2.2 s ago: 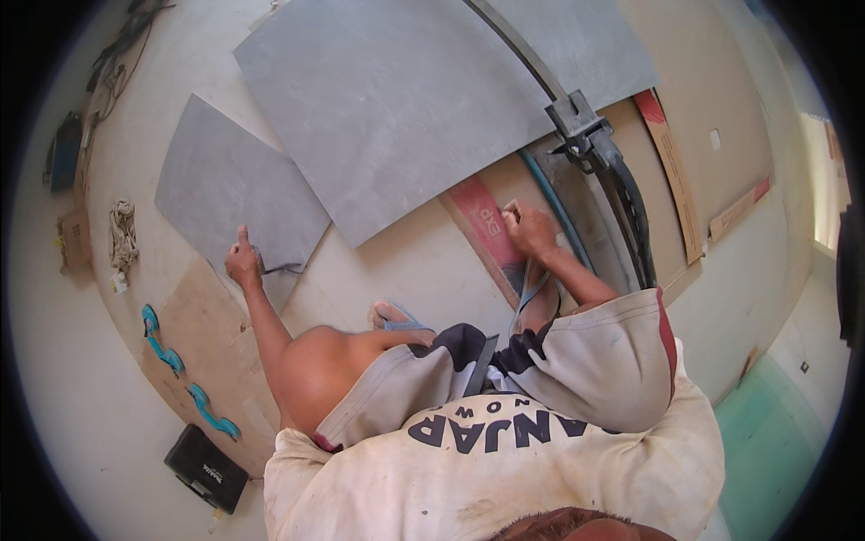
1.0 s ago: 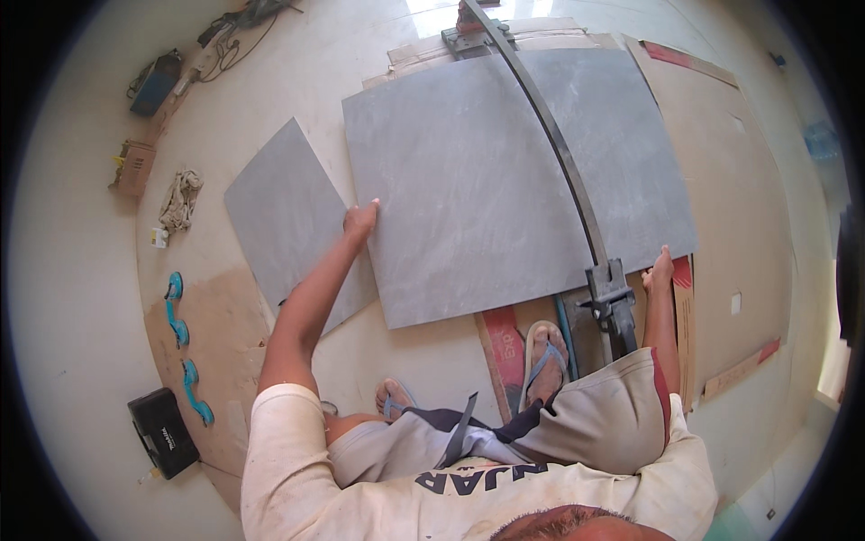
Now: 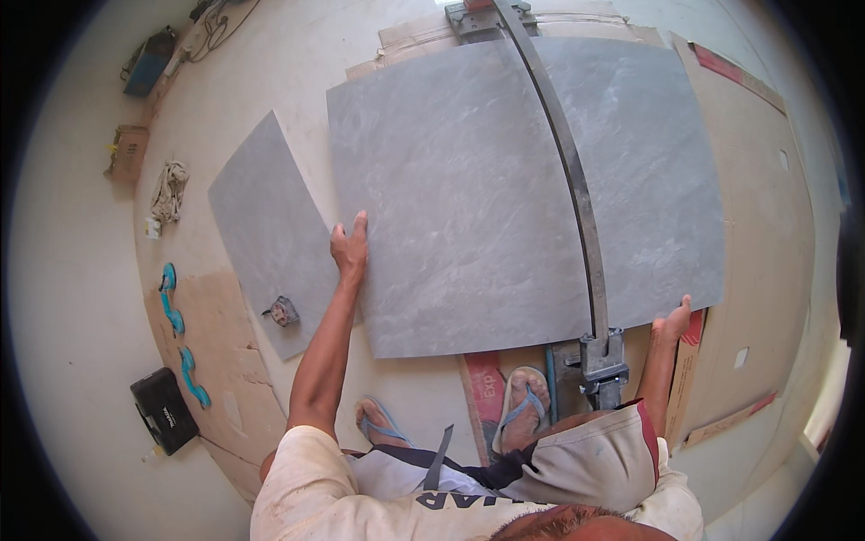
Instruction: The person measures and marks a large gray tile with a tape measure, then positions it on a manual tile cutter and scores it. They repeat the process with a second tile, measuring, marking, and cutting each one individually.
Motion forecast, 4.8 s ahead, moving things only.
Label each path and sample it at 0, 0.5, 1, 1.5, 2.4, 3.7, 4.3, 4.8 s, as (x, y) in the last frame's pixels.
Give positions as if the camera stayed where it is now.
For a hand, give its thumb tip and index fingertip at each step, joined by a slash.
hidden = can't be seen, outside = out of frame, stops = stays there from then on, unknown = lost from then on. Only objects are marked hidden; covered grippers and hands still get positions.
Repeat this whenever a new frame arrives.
large gray tile: (524, 189) (532, 184) (534, 181) (533, 179) (533, 177) (540, 210) stops
left hand: (361, 214)/(354, 235) (372, 206)/(361, 227) (375, 201)/(365, 223) (377, 199)/(364, 226) (376, 197)/(362, 225) (376, 191)/(367, 220) stops
right hand: (688, 294)/(678, 287) (696, 288)/(687, 282) (701, 280)/(694, 277) (699, 277)/(690, 269) (702, 270)/(691, 266) (705, 259)/(696, 256) (700, 255)/(692, 255) (702, 253)/(693, 252)

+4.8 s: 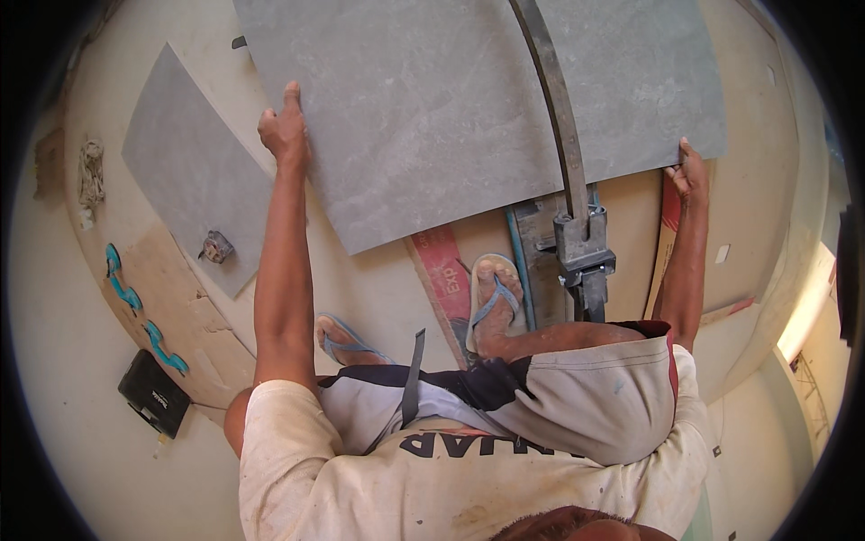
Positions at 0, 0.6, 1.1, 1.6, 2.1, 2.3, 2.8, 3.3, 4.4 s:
large gray tile: (491, 78) (481, 51) (481, 48) (478, 47) (478, 43) (480, 44) (477, 53) (476, 52) (487, 74)

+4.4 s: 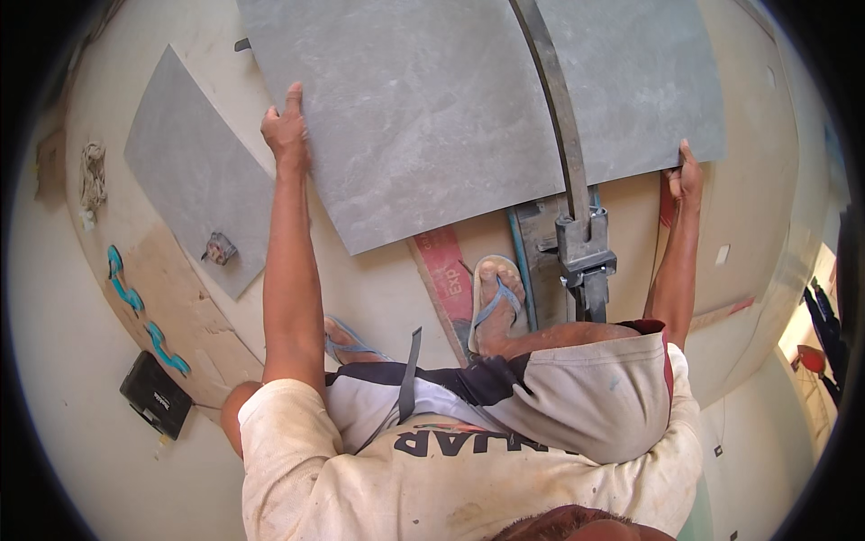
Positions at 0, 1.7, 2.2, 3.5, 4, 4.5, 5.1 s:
large gray tile: (491, 78) (486, 58) (487, 61) (485, 82) (479, 90) stops
left hand: (298, 85)/(292, 106) (298, 82)/(296, 108) (274, 13)/(229, 32) (256, 13)/(255, 32) (253, 12)/(255, 32) stops

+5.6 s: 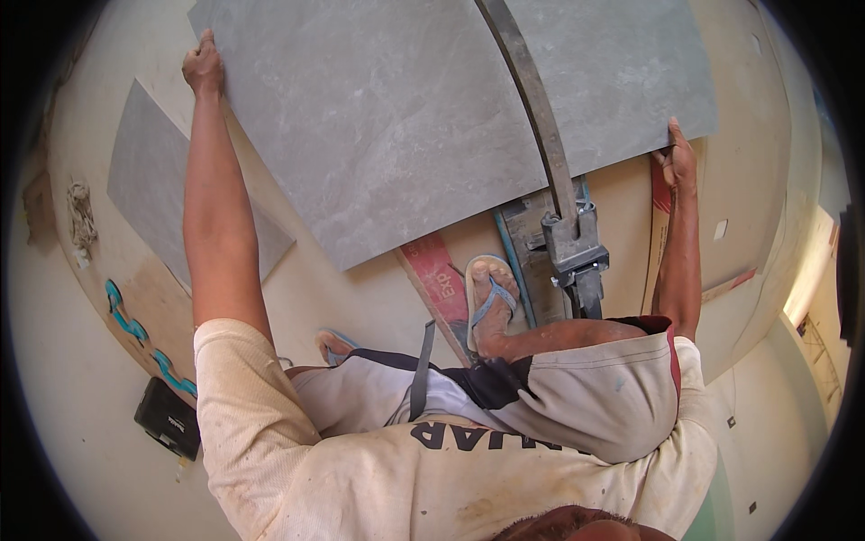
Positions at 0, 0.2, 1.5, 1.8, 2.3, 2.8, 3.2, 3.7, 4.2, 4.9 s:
tile cutter carriage with teal-grip handle: (577, 256) (577, 256) (578, 240) (581, 234) (579, 260) (576, 250) (578, 241) (576, 228) (575, 217) (530, 60)
left hand: (210, 30)/(213, 54) (209, 30)/(207, 50) (535, 236)/(535, 223) (536, 238)/(535, 225) (544, 245)/(537, 233) (540, 233)/(532, 226) (547, 238)/(538, 228) (543, 235)/(535, 225) (544, 238)/(538, 228) outside
right hand: (674, 121)/(662, 116) (672, 119)/(662, 123) (577, 390)/(598, 369) (588, 385)/(601, 376) (582, 394)/(596, 376) (585, 374)/(587, 359) (584, 369)/(584, 357) (584, 371)/(582, 364) (586, 368)/(584, 365) (564, 125)/(574, 149)

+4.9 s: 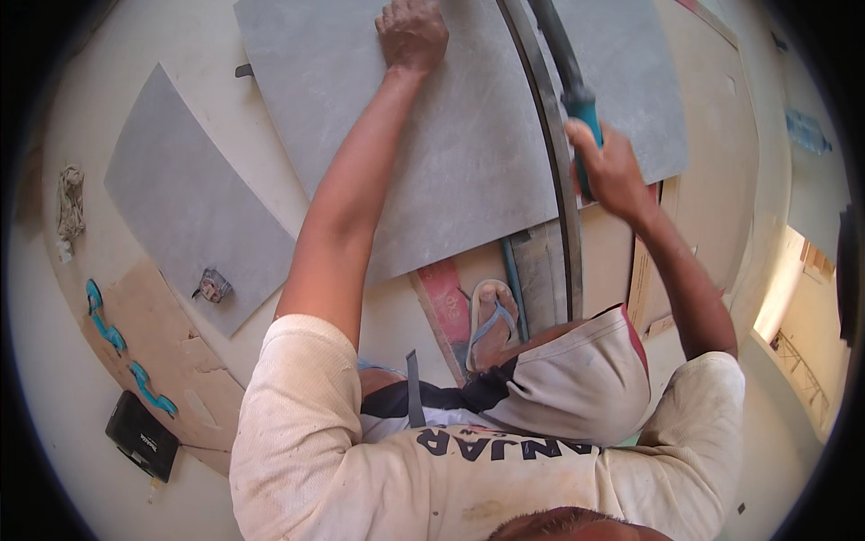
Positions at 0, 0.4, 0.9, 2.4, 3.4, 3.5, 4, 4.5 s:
large gray tile: (466, 108) (466, 108) (466, 108) (466, 108) (370, 91) (376, 104) (360, 111) (288, 150)
tile cutter carriage with teal-grip handle: (557, 41) outside outside (564, 182) (558, 300) stops
left hand: (440, 3)/outside (434, 1)/outside (427, 4)/outside (278, 138)/(273, 147) (284, 145)/(292, 146) (287, 152)/(297, 155) (251, 170)/(272, 177) (222, 222)/(240, 224)
right hand: (571, 123)/(578, 150) (507, 4)/(521, 34) outside (606, 398)/(604, 374) (550, 244)/(562, 213) (539, 222)/(555, 192) (485, 162)/(492, 167) (417, 168)/(431, 169)

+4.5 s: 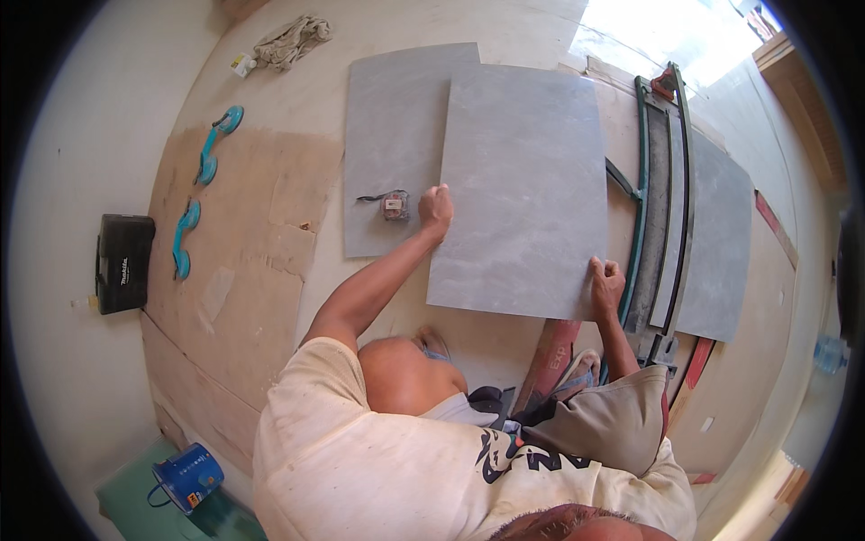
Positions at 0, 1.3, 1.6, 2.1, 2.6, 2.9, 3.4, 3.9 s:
large gray tile: (522, 187) (425, 155) (422, 158) (420, 161) stops
tape measure: (395, 206) (395, 206) (370, 203) (330, 201) (307, 194) (313, 207) (294, 224) (262, 265)
left hand: (442, 184)/(444, 198) (364, 174)/(353, 187) (356, 176)/(340, 173) (340, 205)/(332, 197) (330, 199)/(316, 190) (329, 207)/(314, 204) (313, 225)/(298, 218) (261, 251)/(252, 255)
right hand: (596, 258)/(597, 266) (513, 200)/(517, 202) (509, 206)/(511, 206) (557, 192)/(557, 182) (555, 233)/(555, 222) (495, 248)/(503, 257) (499, 245)/(502, 255) (503, 239)/(505, 246)

